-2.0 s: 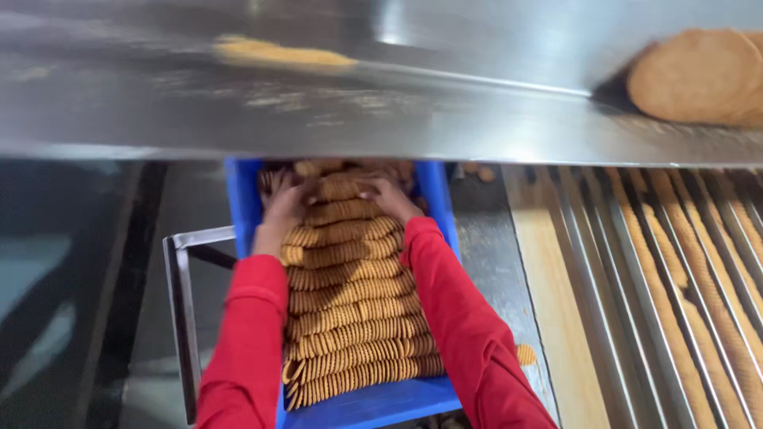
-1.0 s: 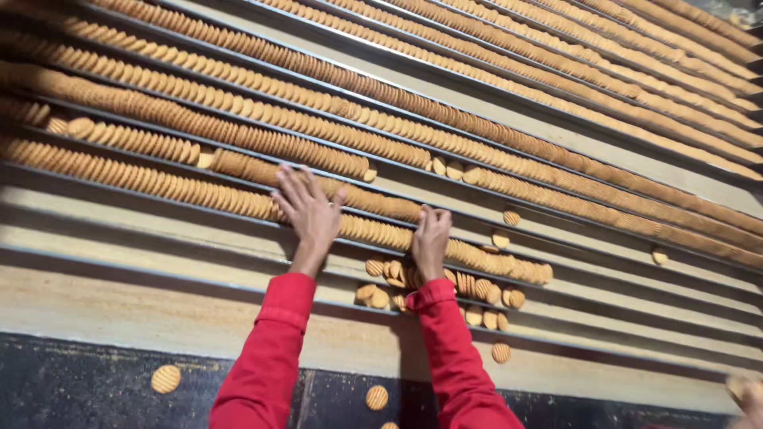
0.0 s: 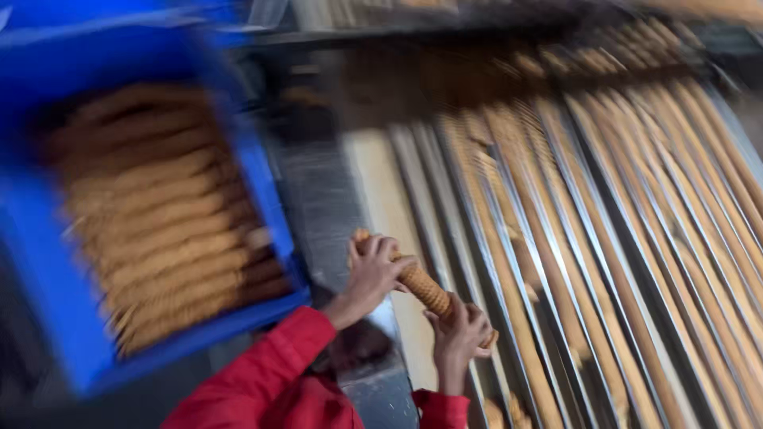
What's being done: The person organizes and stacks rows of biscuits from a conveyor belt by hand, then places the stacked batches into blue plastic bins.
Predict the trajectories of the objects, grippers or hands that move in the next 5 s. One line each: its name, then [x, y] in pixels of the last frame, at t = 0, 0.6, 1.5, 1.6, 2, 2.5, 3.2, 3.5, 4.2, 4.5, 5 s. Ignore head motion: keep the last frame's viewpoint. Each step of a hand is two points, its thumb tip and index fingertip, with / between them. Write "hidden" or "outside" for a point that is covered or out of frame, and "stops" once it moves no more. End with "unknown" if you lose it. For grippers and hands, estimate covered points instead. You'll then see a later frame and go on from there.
row of round ridged biscuits: [423, 287] [19, 148] hidden hidden hidden hidden hidden [77, 97] hidden hidden hidden
row of round ridged biscuits: hidden hidden [616, 387] [616, 387] outside outside [418, 317] [252, 282] hidden hidden hidden
left hand: [407, 293]/[414, 263] [102, 148]/[84, 124] [439, 375]/[462, 368] [478, 410]/[504, 406] outside/[621, 390] [642, 428]/[650, 408] [392, 331]/[387, 293] [210, 314]/[176, 283] [90, 288]/[73, 254] [346, 422]/[366, 407] outside
right hand: [425, 315]/[451, 297] [179, 154]/[176, 122] [508, 398]/[517, 381] outside outside outside [444, 351]/[466, 319] [299, 291]/[305, 256] [262, 253]/[256, 237] [402, 412]/[399, 391] outside

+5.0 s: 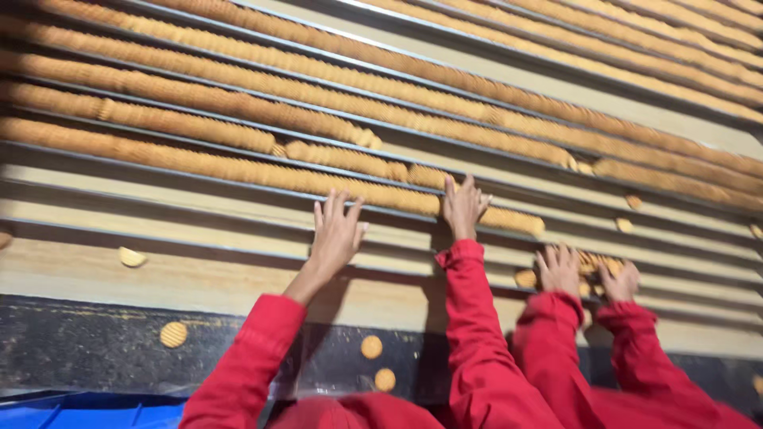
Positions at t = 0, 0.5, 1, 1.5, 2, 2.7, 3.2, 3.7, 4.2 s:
row of round ridged biscuits: [381, 168] [358, 176] [350, 175] [343, 175] [348, 179] [349, 174] [343, 169] [327, 179] [207, 287]
left hand: [364, 229]/[357, 201] [327, 165]/[313, 159] [326, 168]/[317, 156] [315, 169]/[315, 156] [317, 181]/[324, 158] [323, 175]/[311, 155] [324, 175]/[309, 152] [337, 187]/[325, 153] [222, 303]/[186, 290]
right hand: [446, 180]/[466, 175] [390, 189]/[404, 181] [380, 185]/[397, 174] [364, 187]/[371, 175] [370, 187]/[380, 176] [365, 189]/[373, 175] [376, 188]/[384, 167] [339, 189]/[340, 166] [276, 259]/[258, 228]

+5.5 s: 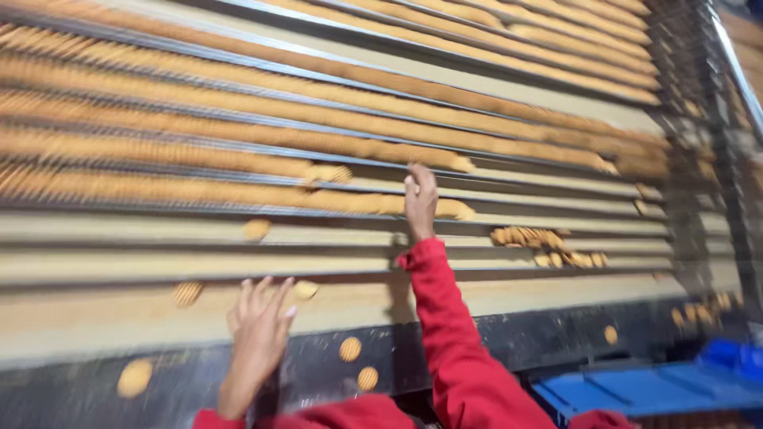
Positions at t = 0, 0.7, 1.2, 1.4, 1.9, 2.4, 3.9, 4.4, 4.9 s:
row of round ridged biscuits: [387, 151] [424, 169] [421, 194] [313, 254] outside hidden hidden hidden hidden
row of round ridged biscuits: hidden hidden hidden hidden hidden hidden [380, 194] outside outside
left hand: [294, 314]/[288, 284] [407, 155]/[401, 136] [401, 198]/[393, 172] [295, 280]/[268, 256] outside [208, 410]/[201, 384] [361, 206]/[354, 180] outside outside
right hand: [409, 183]/[410, 171] [450, 176]/[457, 160] [433, 214]/[445, 188] [343, 272]/[339, 235] outside [306, 286]/[295, 273] [392, 212]/[402, 193] outside outside

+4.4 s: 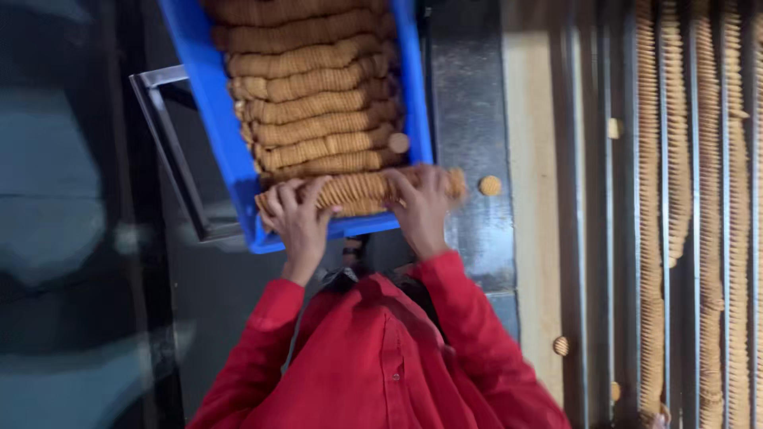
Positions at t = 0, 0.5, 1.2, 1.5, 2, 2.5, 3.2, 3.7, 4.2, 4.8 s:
row of round ridged biscuits: [360, 189] [333, 173] hidden hidden hidden hidden hidden hidden hidden hidden
row of round ridged biscuits: hidden hidden outside outside outside [459, 253] hidden hidden hidden hidden
row of round ridged biscuits: hidden hidden hidden hidden hidden hidden hidden [731, 410] outside [709, 397]
left hand: [346, 207]/[330, 179] [315, 190]/[322, 166] outside/[714, 406] [703, 424]/[718, 409] outside [431, 265]/[429, 235] [375, 245]/[383, 223] [639, 377]/[662, 364] [714, 393]/[736, 384] [640, 352]/[675, 339]
right hand: [386, 204]/[393, 174] [418, 189]/[414, 166] outside outside outside [475, 271]/[499, 246] [480, 241]/[483, 223] outside outside [631, 386]/[669, 392]

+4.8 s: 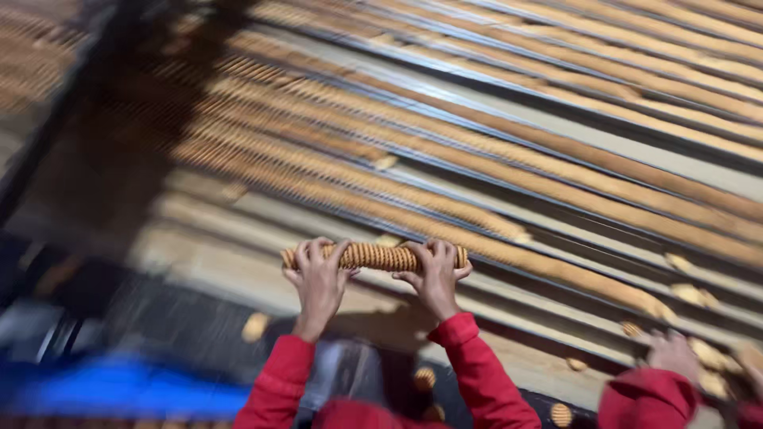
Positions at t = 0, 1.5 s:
left hand: [352, 273]/[345, 244] [423, 320]/[437, 299]
right hand: [393, 278]/[406, 248] [560, 248]/[579, 248]

